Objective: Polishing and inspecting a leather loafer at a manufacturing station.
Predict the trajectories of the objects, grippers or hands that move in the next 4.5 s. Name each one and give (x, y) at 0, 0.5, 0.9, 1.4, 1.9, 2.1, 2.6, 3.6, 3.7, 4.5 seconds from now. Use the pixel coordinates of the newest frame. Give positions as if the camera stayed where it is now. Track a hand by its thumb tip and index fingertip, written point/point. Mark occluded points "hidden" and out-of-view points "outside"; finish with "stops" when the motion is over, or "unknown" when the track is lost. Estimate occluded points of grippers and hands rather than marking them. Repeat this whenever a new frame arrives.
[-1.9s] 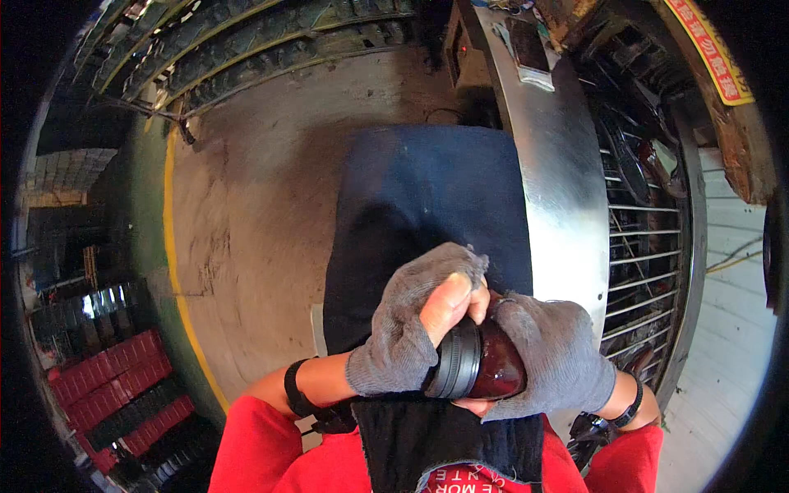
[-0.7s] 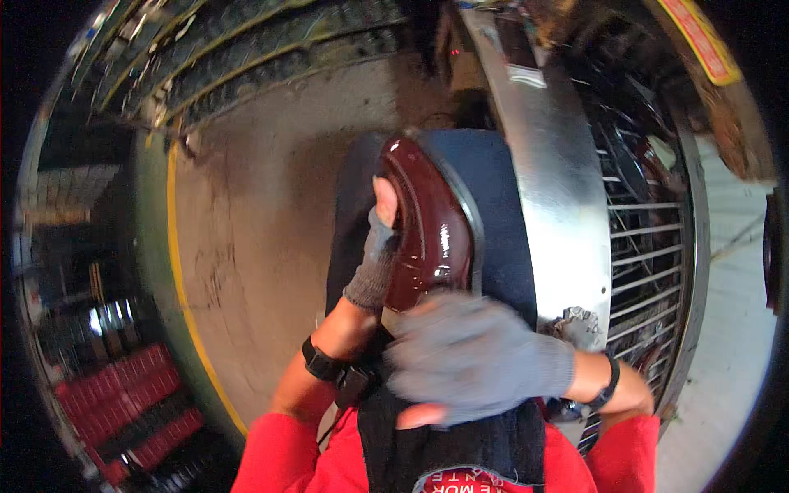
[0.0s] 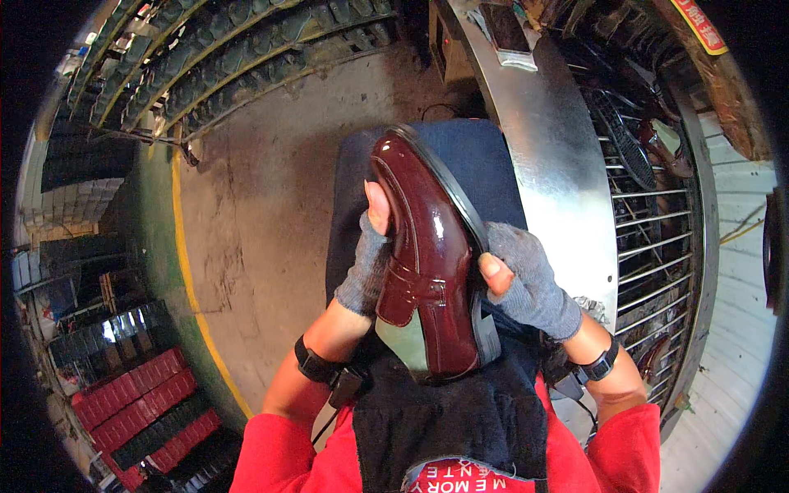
burgundy loafer with black sole: (432, 253) (418, 258) (418, 252) (407, 228) (407, 245) (421, 253) (652, 301) hidden hidden (649, 334)
black rubber sole: (623, 138) (623, 138) (623, 138) (623, 138) (623, 138) (623, 138) (623, 138) (510, 184) (503, 186) (450, 197)
burgundy loafer upper on green last: (666, 145) (666, 145) (666, 145) (666, 145) (666, 145) (666, 145) (666, 145) (666, 145) (666, 145) (655, 198)
left hand: (355, 188)/(428, 189) (350, 188)/(420, 195) (354, 226)/(405, 178) (331, 161)/(378, 111) (426, 137)/(436, 129) (448, 203)/(428, 140) (444, 227)/(454, 225) (516, 206)/(521, 194) (508, 206)/(512, 196) (449, 211)/(454, 210)
right hand: (469, 267)/(484, 264) (467, 309)/(461, 298) (423, 276)/(464, 118) (480, 208)/(425, 202) (490, 281)/(459, 255) (485, 266)/(464, 253) (651, 314)/(660, 305) (585, 132)/(586, 120) (581, 139)/(591, 113) (651, 231)/(652, 209)

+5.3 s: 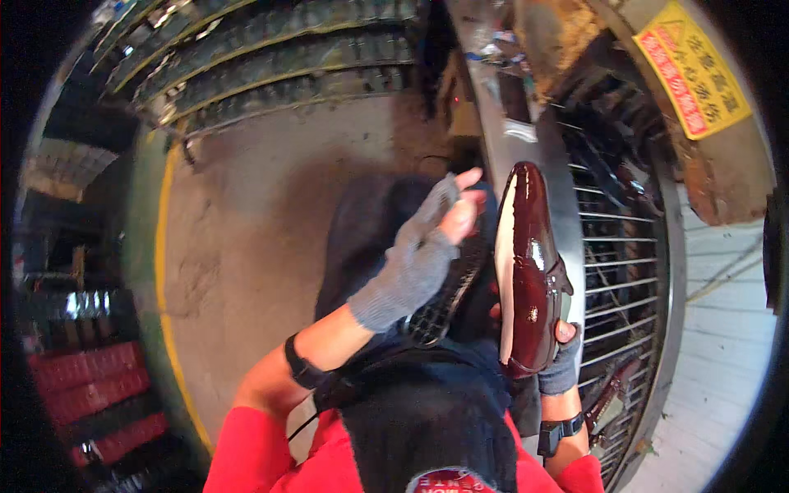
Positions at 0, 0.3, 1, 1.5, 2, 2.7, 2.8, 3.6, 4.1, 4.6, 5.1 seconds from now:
black rubber sole: (446, 293) (447, 273) (446, 236) (423, 260) (415, 244) (390, 233) (407, 230) (464, 265) (441, 336) (447, 374) (465, 298)
burgundy loafer upper on green last: (530, 269) (467, 291) (500, 275) (455, 270) (454, 269) (418, 284) (427, 280) (508, 265) (501, 326) (492, 362) (504, 273)
left hand: (467, 210)/(468, 176) (443, 221)/(485, 185) (448, 166)/(465, 159) (415, 160)/(467, 164) (456, 247)/(467, 180) (385, 308)/(361, 188) (380, 313)/(357, 193) (469, 246)/(478, 234) (460, 321)/(471, 278) (464, 296)/(468, 321) (448, 223)/(460, 251)
right hand: (568, 328)/(514, 276) (536, 300)/(479, 266) (541, 270)/(479, 272) (498, 258)/(448, 259) (491, 268)/(445, 264) (493, 305)/(452, 294) (510, 306)/(461, 293) (478, 307)/(495, 243) (469, 385)/(490, 289) (460, 409)/(480, 329) (552, 235)/(486, 245)

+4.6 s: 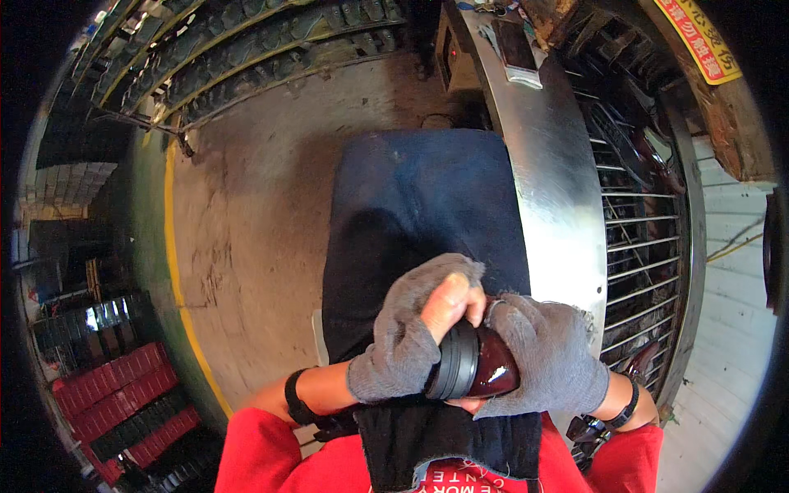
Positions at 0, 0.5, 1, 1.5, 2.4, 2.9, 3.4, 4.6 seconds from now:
black rubber sole: (454, 361) (467, 275) (468, 221) (468, 223) (437, 145) (430, 284) (416, 308) (443, 235)
burgundy loafer upper on green last: (496, 364) (509, 255) (419, 230) (415, 245) (438, 244) (467, 260) (449, 256) (478, 222)
left hand: (459, 283)/(468, 310) (432, 190)/(455, 223) (356, 179)/(422, 177) (342, 197)/(409, 192) (415, 234)/(387, 175) (440, 99)/(471, 146) (430, 190)/(410, 135) (437, 201)/(433, 194)
right hand: (463, 410)/(486, 315) (571, 197)/(490, 212) (391, 423)/(393, 373) (439, 314)/(485, 258) (462, 245)/(474, 180) (520, 241)/(449, 258) (478, 281)/(457, 258) (500, 246)/(471, 239)

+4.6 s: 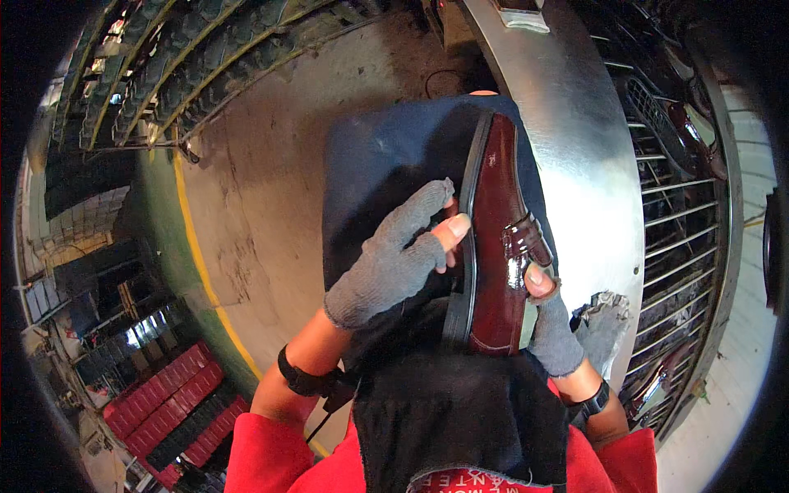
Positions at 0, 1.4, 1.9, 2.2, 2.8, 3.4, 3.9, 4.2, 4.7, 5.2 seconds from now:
black rubber sole: (466, 253) (648, 255) hidden hidden hidden hidden hidden hidden hidden hidden
burgundy loafer upper on green last: (505, 240) (667, 261) (679, 322) stops
black rubber sole: (660, 123) (660, 123) (660, 123) (674, 208) (483, 215) (463, 285) (463, 285) (463, 285) (472, 198) (429, 168)
burgundy loafer upper on green last: (700, 133) (700, 133) (700, 133) (700, 133) (690, 154) (685, 191) (532, 245) (544, 266) (581, 227) (485, 228)
left hand: (455, 219)/(450, 203) (469, 220)/(466, 229) (465, 202)/(461, 210) (497, 212)/(503, 201) (469, 221)/(471, 205) (429, 149)/(429, 136) (515, 139)/(523, 96) (462, 147)/(524, 97) (488, 112)/(502, 88) (402, 71)/(472, 70)
right hand: (532, 266)/(500, 243) (679, 278)/(668, 249) (642, 171)/(651, 162) (666, 169)/(671, 191) (696, 160)/(687, 156) (704, 196)/(682, 179) (602, 285)/(544, 220) (597, 254)/(522, 234) (640, 219)/(548, 209) (536, 199)/(473, 207)

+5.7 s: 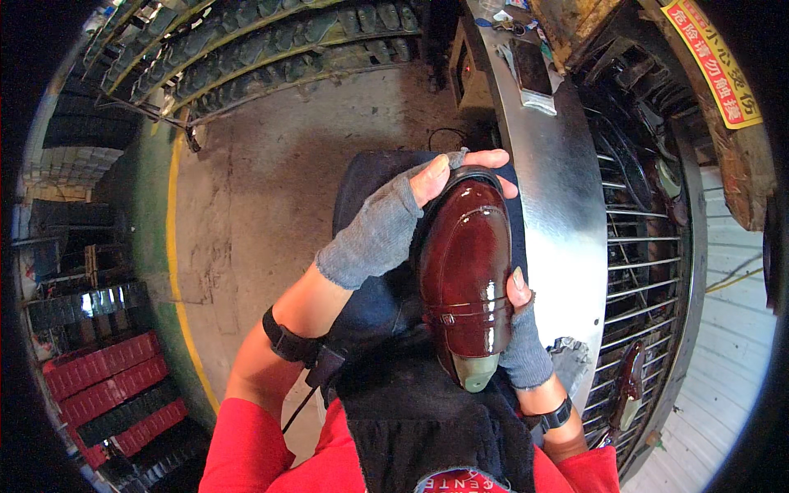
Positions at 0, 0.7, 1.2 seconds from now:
black rubber sole: (423, 234) (446, 230) (426, 233)
burgundy loafer upper on green last: (467, 281) (486, 314) (526, 321)
left hand: (437, 149)/(497, 155) (476, 313)/(488, 212) (441, 327)/(435, 207)
right hand: (516, 267)/(464, 260) (515, 295)/(443, 291) (495, 310)/(439, 300)

